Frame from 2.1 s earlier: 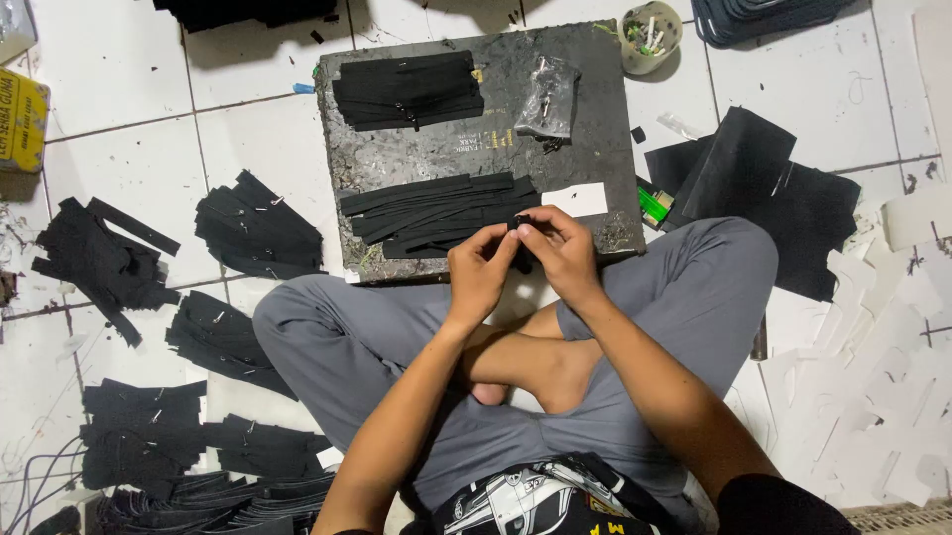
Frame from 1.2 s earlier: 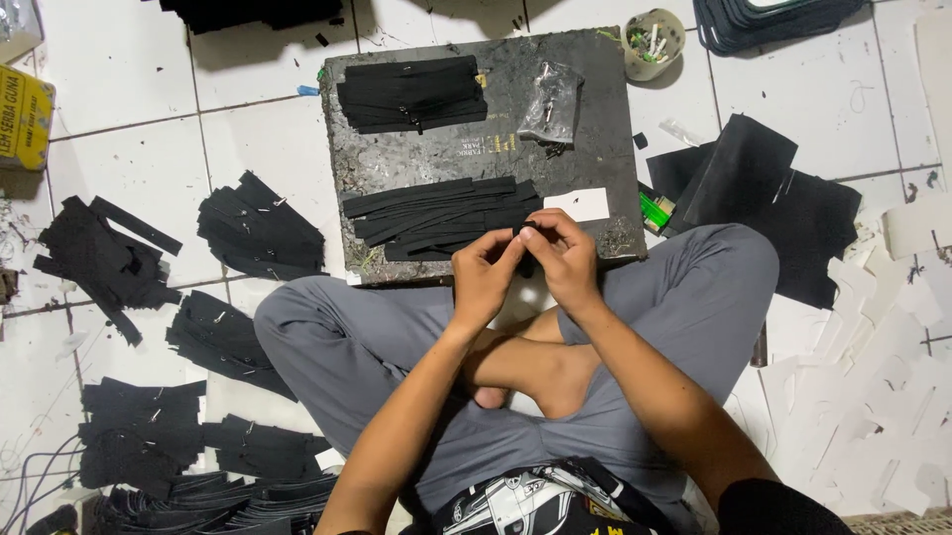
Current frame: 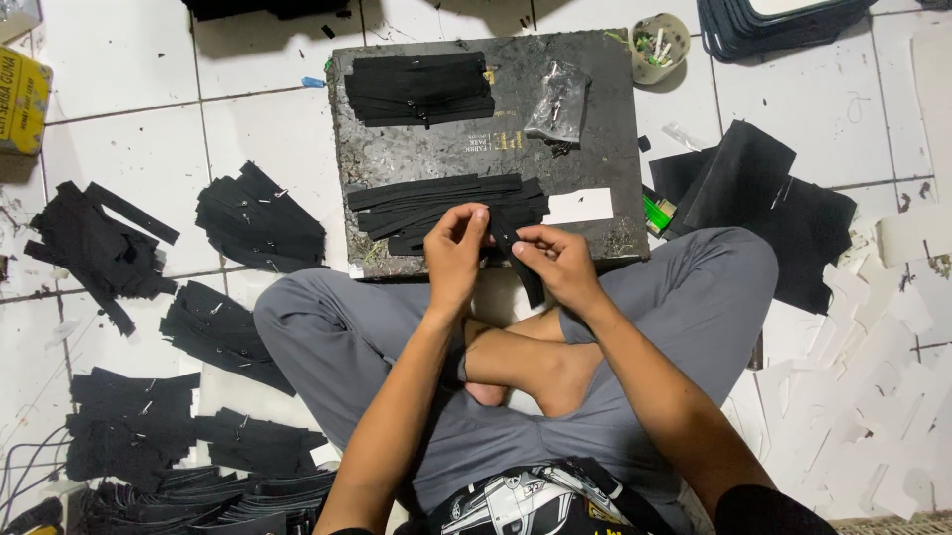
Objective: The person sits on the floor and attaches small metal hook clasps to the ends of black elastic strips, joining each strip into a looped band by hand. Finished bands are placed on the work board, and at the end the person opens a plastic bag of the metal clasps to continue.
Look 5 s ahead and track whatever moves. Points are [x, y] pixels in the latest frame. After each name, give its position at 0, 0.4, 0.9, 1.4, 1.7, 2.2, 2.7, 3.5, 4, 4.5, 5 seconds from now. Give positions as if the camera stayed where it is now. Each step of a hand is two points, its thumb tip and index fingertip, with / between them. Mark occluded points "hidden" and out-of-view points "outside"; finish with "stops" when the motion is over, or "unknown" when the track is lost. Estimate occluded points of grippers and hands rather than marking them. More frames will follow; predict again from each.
black zipper strip: [516, 260] [502, 241] [451, 203] [409, 81] [409, 81] hidden hidden hidden hidden hidden hidden
black zipper strip: hidden hidden hidden hidden hidden [502, 225] [530, 222] [490, 224] [533, 253] [527, 266] [527, 253]
left hand: [482, 214]/[487, 211] [475, 209]/[474, 207] [385, 190]/[382, 187] [338, 118]/[311, 100] [338, 140]/[333, 123] [485, 234]/[482, 216] [485, 232]/[487, 217] [480, 213]/[484, 206] [526, 257]/[524, 248] [524, 239]/[524, 238] [520, 239]/[524, 242]
right hand: [518, 249]/[516, 238] [514, 250]/[511, 242] [516, 222]/[514, 206] [492, 77]/[491, 42] [507, 179]/[502, 168] [524, 229]/[524, 210] [579, 215]/[586, 198] [518, 286]/[509, 258] [548, 232]/[547, 219] [535, 249]/[534, 236] [534, 246]/[532, 240]

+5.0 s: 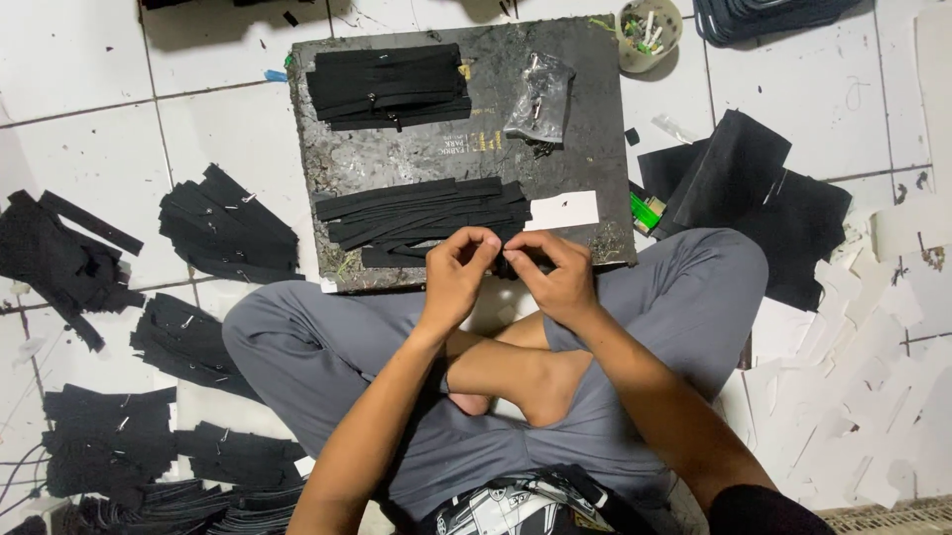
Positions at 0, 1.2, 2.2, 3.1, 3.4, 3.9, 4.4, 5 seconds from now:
small metal zipper slider: hidden [532, 152] [529, 214] [508, 241] [505, 242] [506, 242] [503, 247] [501, 250]
right hand: [509, 253]/[508, 247] [543, 172]/[534, 157] [537, 219]/[540, 217] [517, 239]/[509, 237] [513, 244]/[508, 239] [514, 240]/[510, 238] [512, 243]/[504, 244] [510, 246]/[503, 247]

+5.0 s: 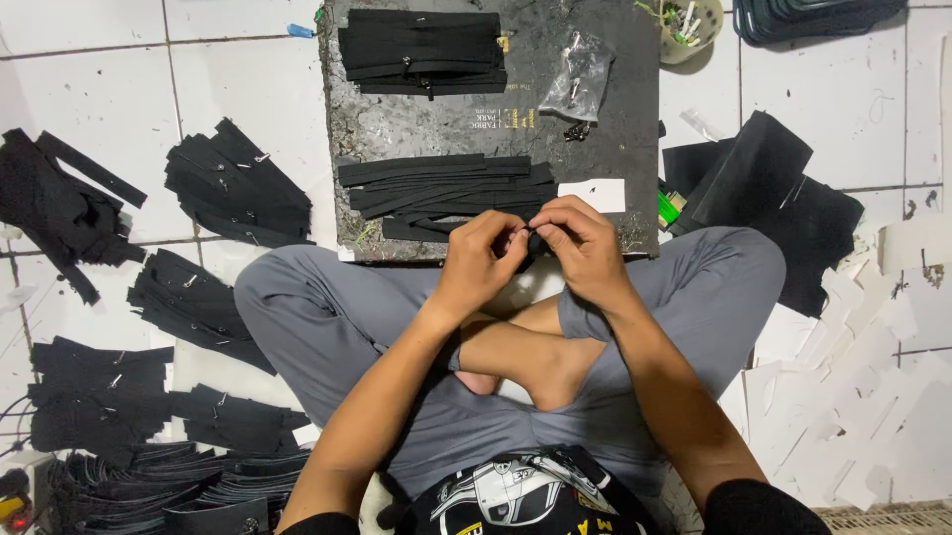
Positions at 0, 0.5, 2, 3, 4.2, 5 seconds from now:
right hand: [539, 224]/[532, 225] [539, 223]/[532, 224] [535, 229]/[535, 223] [536, 224]/[543, 202] [530, 225]/[532, 218] [529, 220]/[529, 215]

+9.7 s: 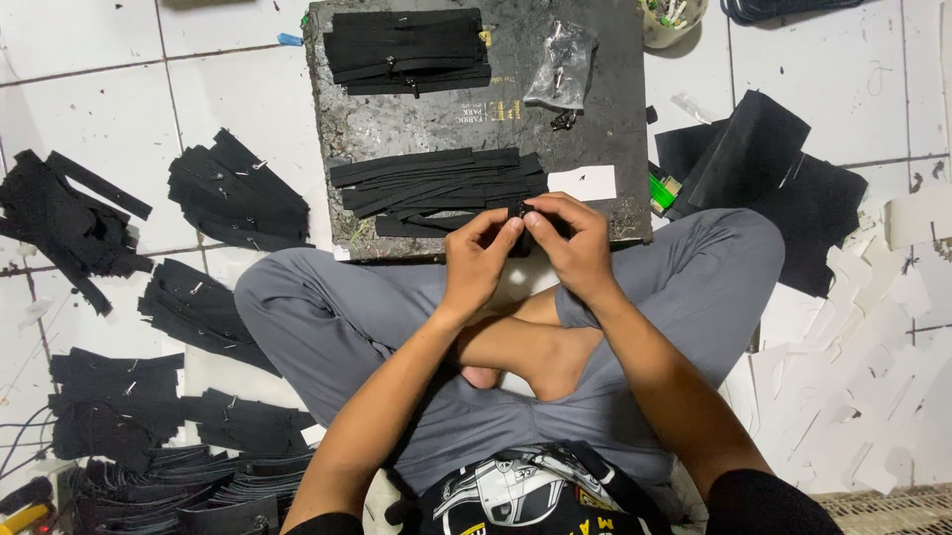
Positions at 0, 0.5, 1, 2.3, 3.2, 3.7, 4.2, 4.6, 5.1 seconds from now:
black zipper strip: [521, 238] [521, 238] [521, 239] [522, 241] [514, 230] [507, 217] [490, 211] [460, 171] [389, 38]
small metal zipper slider: hidden hidden hidden hidden hidden [509, 231] [508, 223] [468, 177] hidden
left hand: [518, 224]/[524, 218] [520, 226]/[524, 224] [519, 228]/[526, 227] [518, 222]/[522, 223] [509, 209]/[507, 209] [501, 210]/[503, 225] [461, 195]/[472, 204] [409, 168]/[409, 166] [315, 107]/[268, 79]
right hand: [528, 216]/[525, 208] [524, 216]/[523, 211] [522, 219]/[523, 214] [528, 228]/[527, 230] [525, 226]/[523, 216] [522, 227]/[518, 224] [527, 225]/[516, 216] [536, 184]/[537, 164] [503, 69]/[504, 26]

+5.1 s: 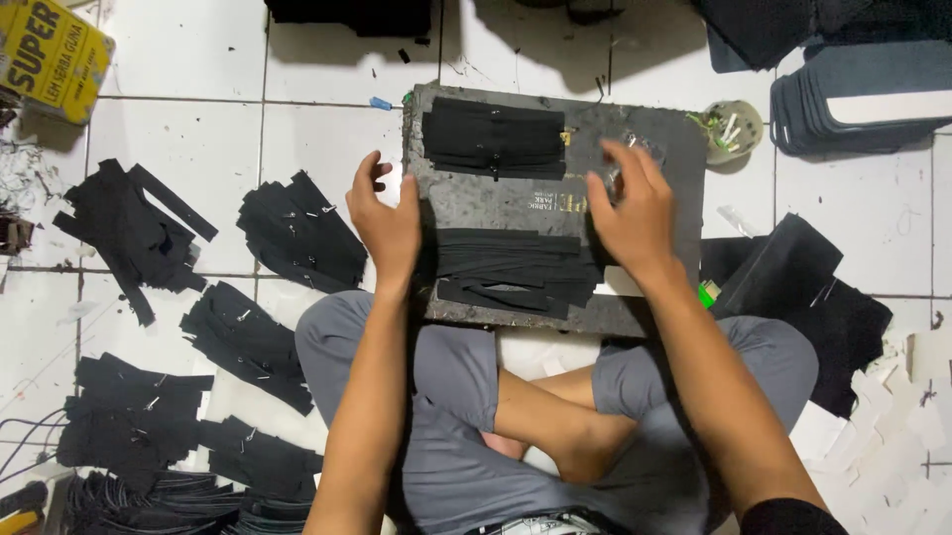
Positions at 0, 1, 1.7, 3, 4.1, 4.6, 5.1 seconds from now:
black zipper strip: hidden [576, 287] [614, 298] [579, 337] [588, 318] [576, 312] [570, 316]
left hand: [412, 180]/[380, 153] [551, 300]/[565, 286] [577, 303]/[588, 272] [570, 299]/[571, 296] [585, 306]/[580, 304] [569, 293]/[573, 293] [567, 298]/[574, 298]
right hand: [590, 176]/[599, 144] [591, 295]/[590, 290] [662, 299]/[666, 295] [585, 331]/[585, 316] [604, 304]/[601, 297] [626, 240]/[625, 229] [630, 253]/[633, 249]

